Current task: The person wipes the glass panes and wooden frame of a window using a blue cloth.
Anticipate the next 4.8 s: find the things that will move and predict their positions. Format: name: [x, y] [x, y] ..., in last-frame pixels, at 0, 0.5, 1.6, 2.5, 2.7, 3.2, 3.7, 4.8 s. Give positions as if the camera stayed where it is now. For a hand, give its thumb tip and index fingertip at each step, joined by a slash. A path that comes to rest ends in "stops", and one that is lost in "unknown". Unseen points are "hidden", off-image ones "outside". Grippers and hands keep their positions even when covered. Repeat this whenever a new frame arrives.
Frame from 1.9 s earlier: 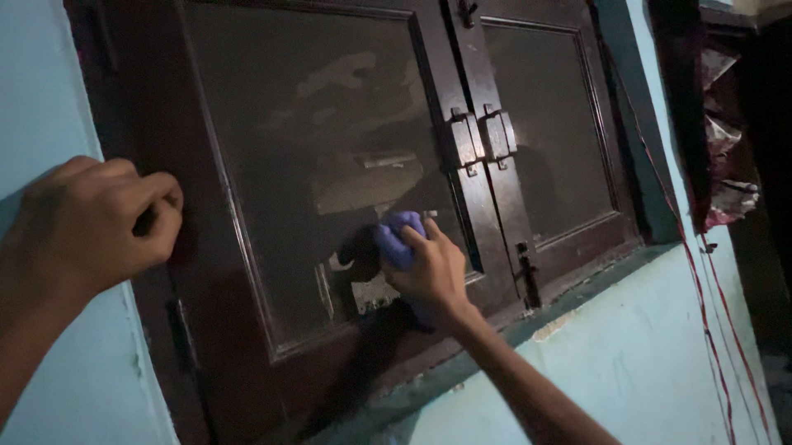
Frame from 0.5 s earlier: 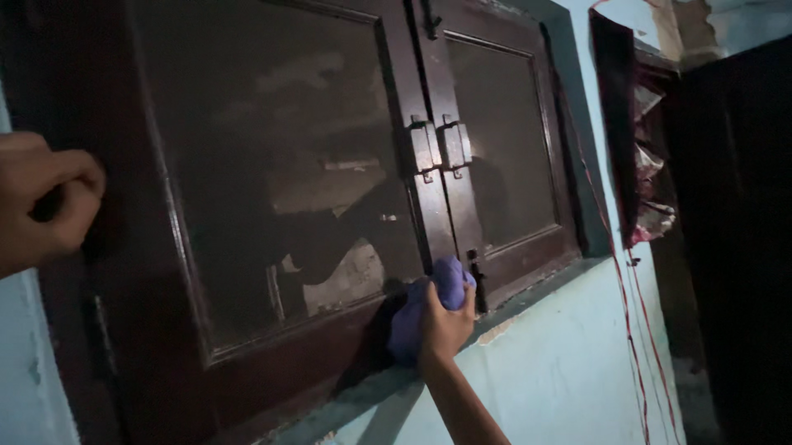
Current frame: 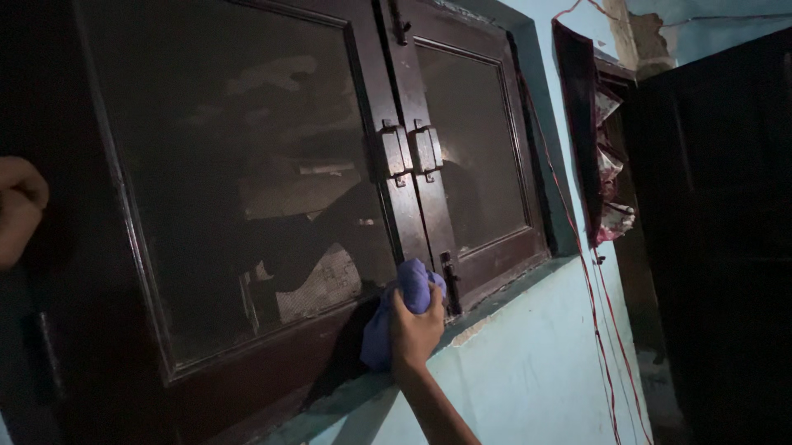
blue-purple cloth: [401, 303] [400, 301] [396, 303] [394, 302] [396, 304] [398, 303] [394, 305] [230, 254]
right hand: [396, 292]/[425, 281] [392, 291]/[424, 277] [388, 300]/[416, 279] [391, 293]/[420, 276] [391, 298]/[418, 283] [392, 296]/[415, 280] [388, 297]/[417, 279] [230, 286]/[229, 244]

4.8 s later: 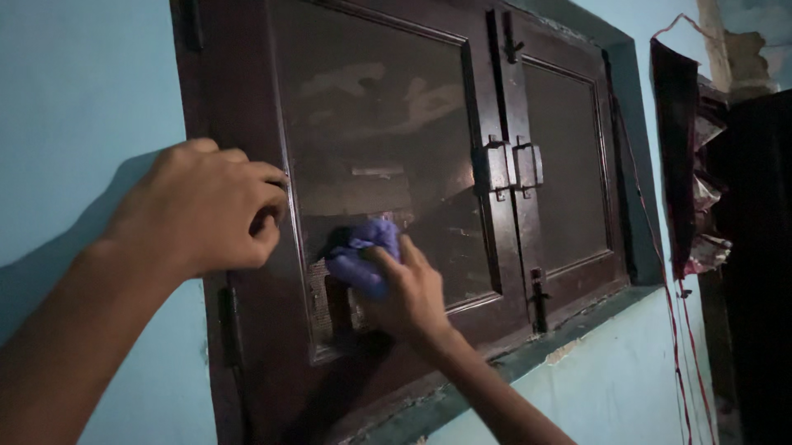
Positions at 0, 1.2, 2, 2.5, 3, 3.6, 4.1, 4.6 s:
blue-purple cloth: [363, 255] [348, 285] [381, 338] [332, 374] [351, 200] [444, 249] [325, 213] [457, 149]
left hand: [267, 230]/[263, 215] [267, 219]/[260, 214] [269, 226]/[252, 216] [264, 212]/[244, 215] [253, 206]/[240, 211] [256, 201]/[246, 201] [252, 193]/[252, 199] [250, 189]/[248, 195]
right hand: [359, 284]/[363, 245] [337, 314]/[353, 272] [361, 367]/[384, 323] [331, 425]/[325, 375] [351, 232]/[355, 181] [432, 263]/[446, 228] [325, 243]/[328, 198] [444, 154]/[459, 123]

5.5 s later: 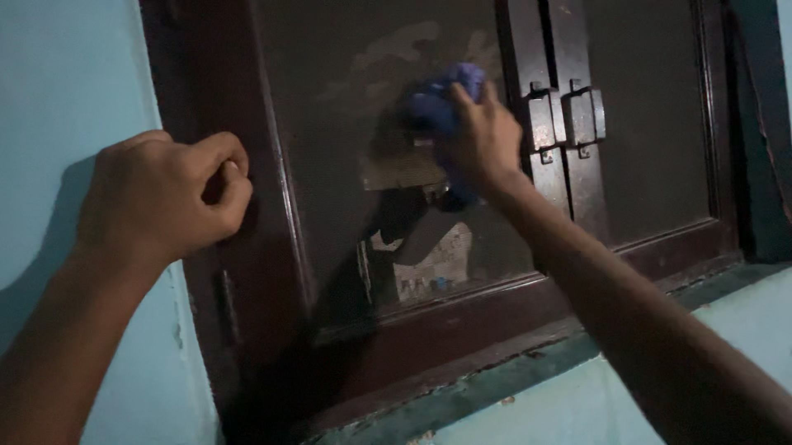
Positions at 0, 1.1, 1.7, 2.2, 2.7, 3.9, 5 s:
blue-purple cloth: [443, 109] [385, 132] [505, 180] [485, 160] [340, 125] [255, 78] [283, 57]
right hand: [438, 135]/[452, 86] [380, 165]/[388, 105] [491, 196]/[515, 166] [470, 165]/[491, 132] [331, 156]/[337, 101] [249, 116]/[241, 40] [273, 54]/outside

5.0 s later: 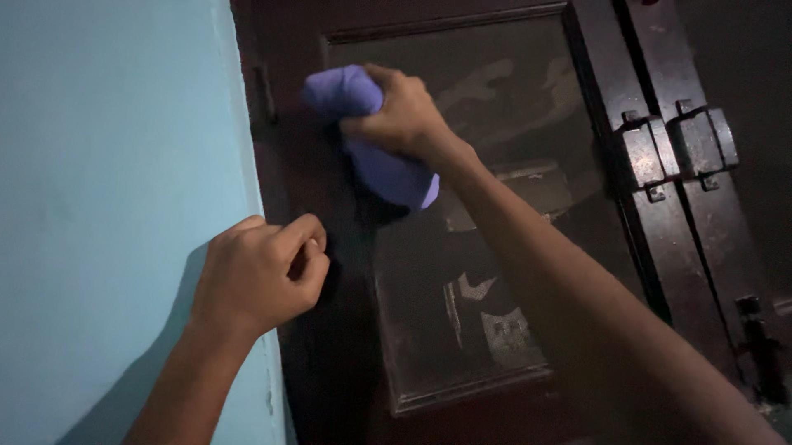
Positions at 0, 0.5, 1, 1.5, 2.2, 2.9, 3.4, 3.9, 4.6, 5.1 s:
blue-purple cloth: [365, 130] [557, 88] [405, 139] [557, 74] [364, 123] [498, 306] [559, 229] [542, 152] [420, 271] [349, 184]
left hand: [310, 246]/[312, 254] [306, 244]/[311, 253] [304, 266]/[289, 257] [302, 266]/[291, 266] [317, 241]/[314, 254] [322, 251]/[310, 259] [303, 269]/[298, 267] unknown
right hand: [357, 130]/[375, 66] [538, 86]/[579, 42] [421, 170]/[412, 116] [545, 107]/[575, 41] [372, 164]/[377, 105] [529, 345]/[507, 289] [574, 248]/[571, 194] [549, 175]/[557, 122] [415, 305]/[425, 245] [303, 252]/[317, 204]

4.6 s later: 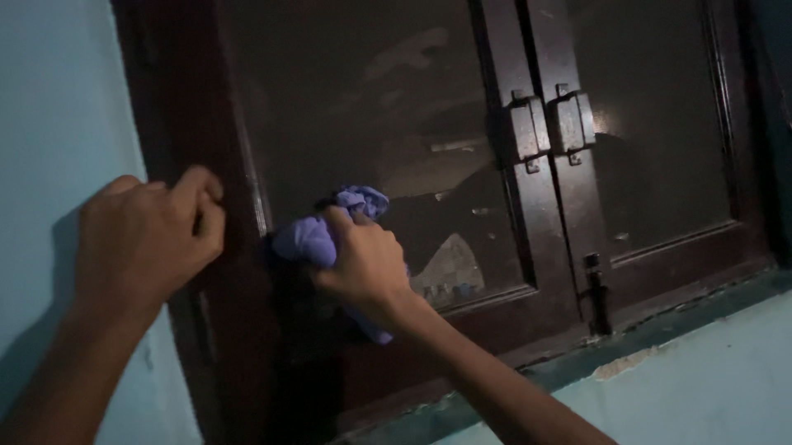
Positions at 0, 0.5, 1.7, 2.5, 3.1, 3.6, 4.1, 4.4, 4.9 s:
blue-purple cloth: [324, 235] [247, 146] [496, 247] [631, 195] [605, 146] [606, 179] [651, 206] [719, 191] [610, 213]
left hand: [203, 201]/[200, 202] [177, 184]/[192, 178] [236, 264]/[230, 260] [575, 127]/[521, 90] [573, 126]/[538, 108] [577, 123]/[556, 126] [562, 132]/[539, 135] [565, 133]/[542, 131] [568, 132]/[550, 130]
right hand: [318, 268]/[330, 210] [197, 216]/[212, 166] [521, 282]/[496, 238] [631, 210]/[646, 172] [602, 145]/[617, 106] [606, 199]/[600, 162] [662, 228]/[649, 190] [715, 199]/[730, 173] [616, 235]/[620, 196]

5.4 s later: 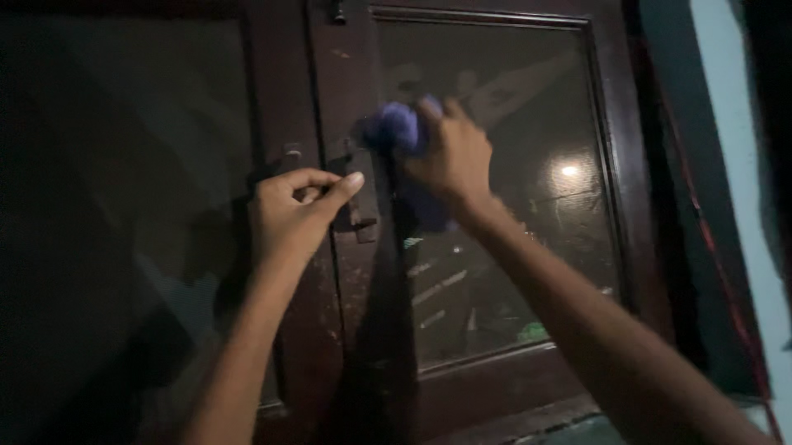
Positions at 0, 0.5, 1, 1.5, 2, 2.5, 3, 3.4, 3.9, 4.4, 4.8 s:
blue-purple cloth: [406, 138] [415, 168] [478, 252] [579, 178] [482, 76] [334, 52] [312, 129] [316, 54] [301, 71] [287, 88] [275, 102]
left hand: [354, 185]/[343, 192] [352, 176]/[346, 190] [337, 172]/[341, 195] [325, 169]/[337, 202] [321, 167]/[334, 201] [322, 168]/[332, 201] [321, 172]/[331, 200] [323, 175]/[339, 211] [321, 174]/[336, 216] [323, 184]/[328, 217] [322, 179]/[334, 206]
right hand: [401, 151]/[416, 111] [406, 183]/[426, 147] [473, 271]/[480, 227] [570, 181]/[589, 148] [480, 87]/[501, 45] [335, 77]/[342, 26] [311, 148]/[310, 96] [319, 79]/[325, 23] unknown

